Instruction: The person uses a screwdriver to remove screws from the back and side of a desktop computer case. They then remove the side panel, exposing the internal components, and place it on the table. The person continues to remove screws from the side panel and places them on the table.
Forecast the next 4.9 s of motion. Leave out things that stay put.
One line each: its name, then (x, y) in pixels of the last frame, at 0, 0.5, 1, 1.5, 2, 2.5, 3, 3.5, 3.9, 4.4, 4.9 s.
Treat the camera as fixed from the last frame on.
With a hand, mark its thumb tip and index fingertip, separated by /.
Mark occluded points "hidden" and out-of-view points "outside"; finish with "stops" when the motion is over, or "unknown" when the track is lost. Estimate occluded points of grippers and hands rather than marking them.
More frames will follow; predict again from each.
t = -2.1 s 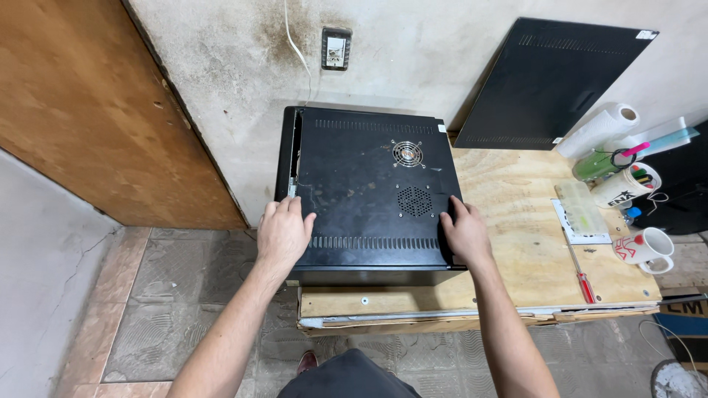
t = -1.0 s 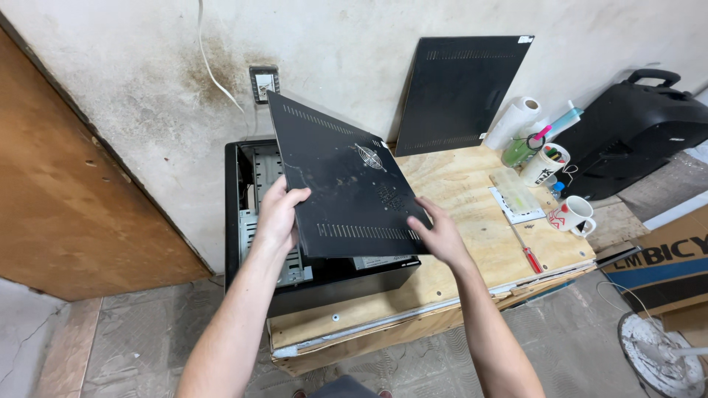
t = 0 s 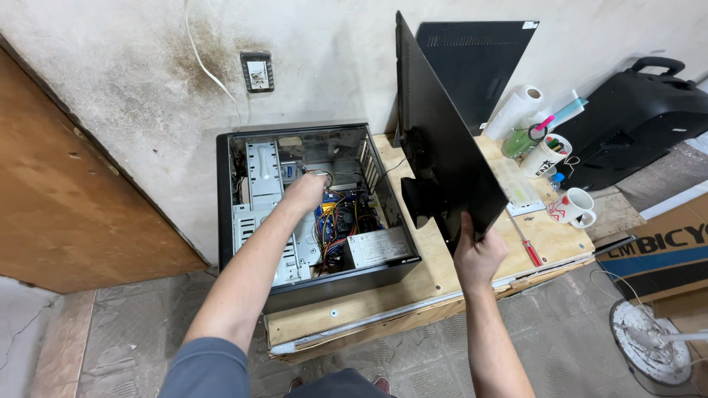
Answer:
black side panel with fan grille: (445, 144) (451, 163) (447, 177) (443, 179) (446, 181) (491, 175) (542, 185) (557, 178) (580, 162) (496, 165) (464, 182)
thin fan cable: (382, 175) (371, 180) (361, 180) (359, 175) (361, 173) (438, 176) (476, 174) (515, 205) (514, 186) hidden hidden
left hand: (320, 192)/(326, 191) (325, 193)/(327, 192) (330, 190)/(326, 188) (334, 183)/(333, 184) (342, 172)/(340, 177) (425, 174)/(423, 172) (478, 158)/(455, 155) (521, 151)/(501, 145) (585, 206)/(574, 169) (482, 131)/(478, 128) (435, 159)/(406, 141)
right hand: (467, 216)/(465, 235) (472, 227)/(468, 238) (466, 229)/(463, 235) (462, 234)/(458, 242) (460, 240)/(456, 247) (515, 242)/(512, 253) (574, 236)/(571, 240) (578, 201)/(571, 202) (633, 186)/(574, 161) (532, 198)/(537, 190) (529, 202)/(542, 190)

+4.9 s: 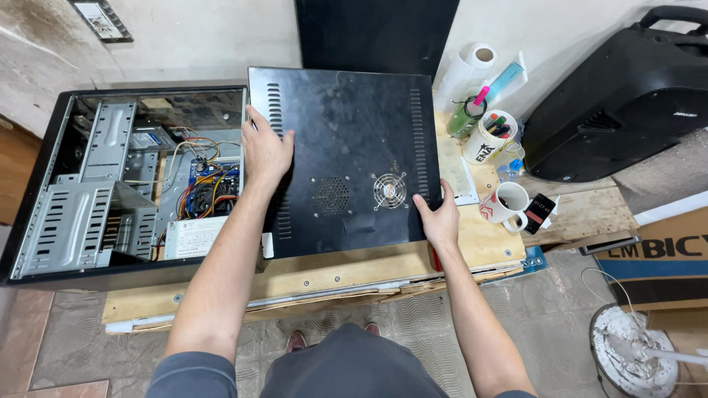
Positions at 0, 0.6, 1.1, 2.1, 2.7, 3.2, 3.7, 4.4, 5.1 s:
black side panel with fan grille: (345, 161) (352, 189) (346, 191) (339, 192) stops
red-handled screwdriver: (435, 254) (435, 254) (437, 253) (442, 249) (425, 215) (370, 179) (347, 167) (345, 163) (336, 186)
left hand: (290, 131)/(248, 107) (307, 179)/(295, 164) (333, 210)/(321, 191) (333, 225)/(323, 202) (334, 226)/(325, 204) (336, 227)/(332, 210) (334, 227)/(330, 210) (334, 226)/(330, 208) (333, 224)/(332, 203)
right hand: (415, 193)/(443, 178) (411, 209)/(434, 196) (410, 212)/(430, 200) (435, 251)/(440, 247) (434, 215)/(443, 205) (370, 169)/(379, 156) (345, 158)/(354, 145) (341, 160)/(352, 141) (342, 179)/(341, 172)

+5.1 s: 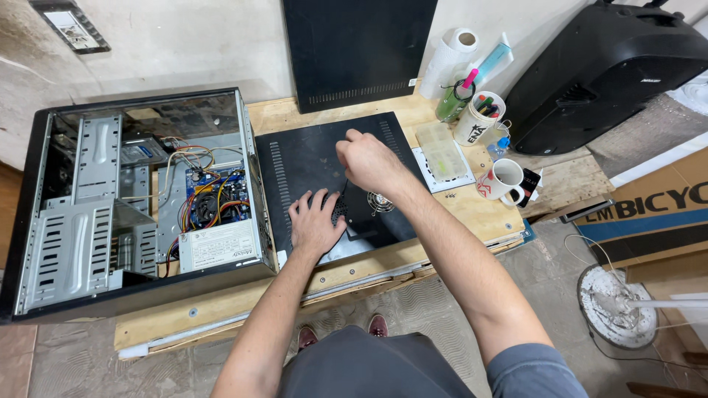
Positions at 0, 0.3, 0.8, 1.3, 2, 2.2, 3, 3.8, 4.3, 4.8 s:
left hand: (341, 216)/(337, 195) (337, 204)/(334, 202) (332, 197)/(333, 196) (337, 201)/(339, 191) (342, 201)/(340, 191) (341, 201)/(340, 191) (341, 198)/(339, 192) stops
right hand: (350, 169)/(348, 162) (336, 162)/(337, 154) (348, 168)/(343, 155) (346, 168)/(337, 159) (334, 164)/(350, 151) (334, 170)/(334, 158) (333, 167)/(328, 145) (339, 167)/(340, 158) stops

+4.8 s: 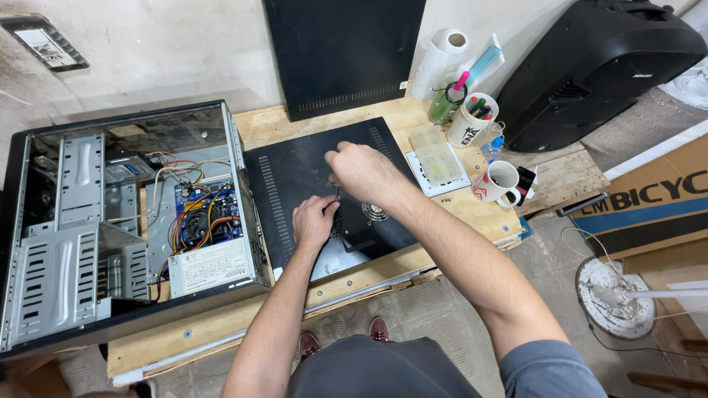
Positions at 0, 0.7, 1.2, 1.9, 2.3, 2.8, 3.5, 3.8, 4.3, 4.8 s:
right hand: (335, 181)/(338, 170) (336, 179)/(335, 171) (336, 176)/(335, 166) (322, 177)/(323, 167) (330, 179)/(330, 172) (335, 180)/(333, 164) (335, 176)/(335, 163) (335, 183)/(336, 179) (341, 180)/(338, 171) (340, 179)/(336, 167)

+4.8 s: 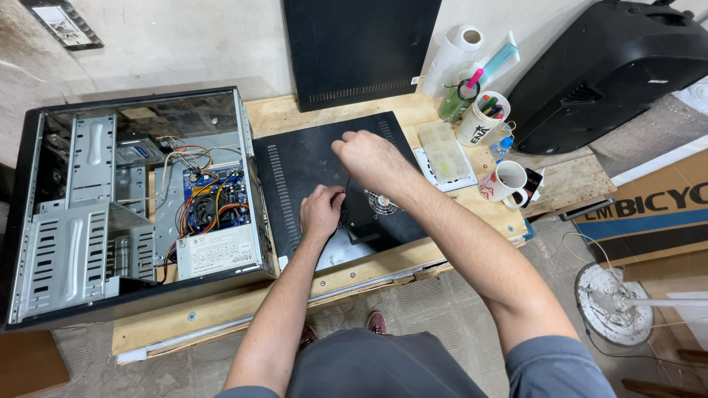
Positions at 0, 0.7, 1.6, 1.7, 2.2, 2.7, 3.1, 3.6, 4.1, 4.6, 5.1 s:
red-handled screwdriver: (350, 178) (344, 177) (349, 168) (348, 167) (348, 173) (395, 181) (398, 203) (371, 208) (377, 202) stops
small metal screw: hidden hidden (346, 197) (346, 198) (345, 196) (343, 194) (336, 192) (343, 196) (343, 201) (407, 194) (459, 199)
left hand: (344, 194)/(342, 189) (345, 199)/(341, 194) (342, 197)/(344, 196) (342, 197)/(345, 195) (345, 199)/(342, 196) (342, 195)/(337, 194) (335, 191)/(330, 192) (344, 197)/(340, 198) (339, 196)/(341, 200) (356, 208)/(352, 198) (351, 206)/(347, 202)
right hand: (348, 169)/(345, 157) (347, 172)/(344, 160) (352, 166)/(352, 155) (353, 165)/(351, 155) (346, 170)/(343, 164) (399, 183)/(398, 171) (402, 208)/(404, 205) (366, 219)/(377, 209) (345, 203)/(347, 200) (407, 193)/(405, 188) (458, 202)/(459, 198)

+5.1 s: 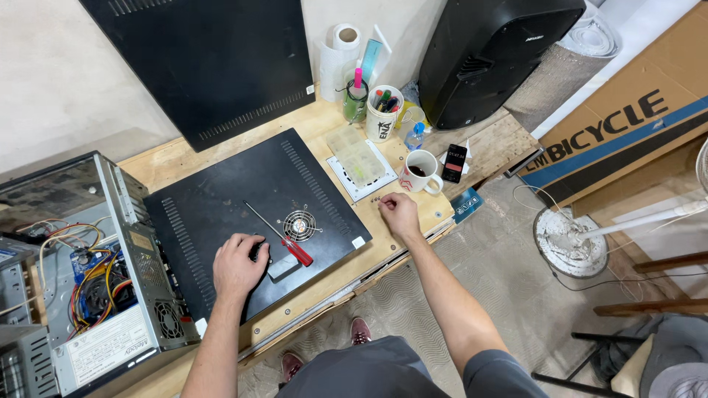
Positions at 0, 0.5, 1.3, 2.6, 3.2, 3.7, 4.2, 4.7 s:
red-handled screwdriver: (287, 241) (287, 241) (287, 241) (246, 232) (246, 247) (247, 245) (254, 253) (249, 252)
small metal screw: (379, 202) (377, 203) hidden (367, 210) stops
left hand: (266, 244)/(262, 240) (264, 245)/(261, 240) (241, 232)/(247, 231) (262, 255)/(267, 256) (257, 249)/(258, 247) (262, 252)/(266, 248) (271, 260)/(272, 253) (269, 260)/(269, 254)
right hand: (380, 205)/(381, 201) (376, 207)/(378, 204) (305, 189)/(317, 162) (227, 220)/(247, 217) (237, 257)/(239, 245) (242, 256)/(230, 240) (234, 250)/(235, 220) (250, 248)/(243, 244)

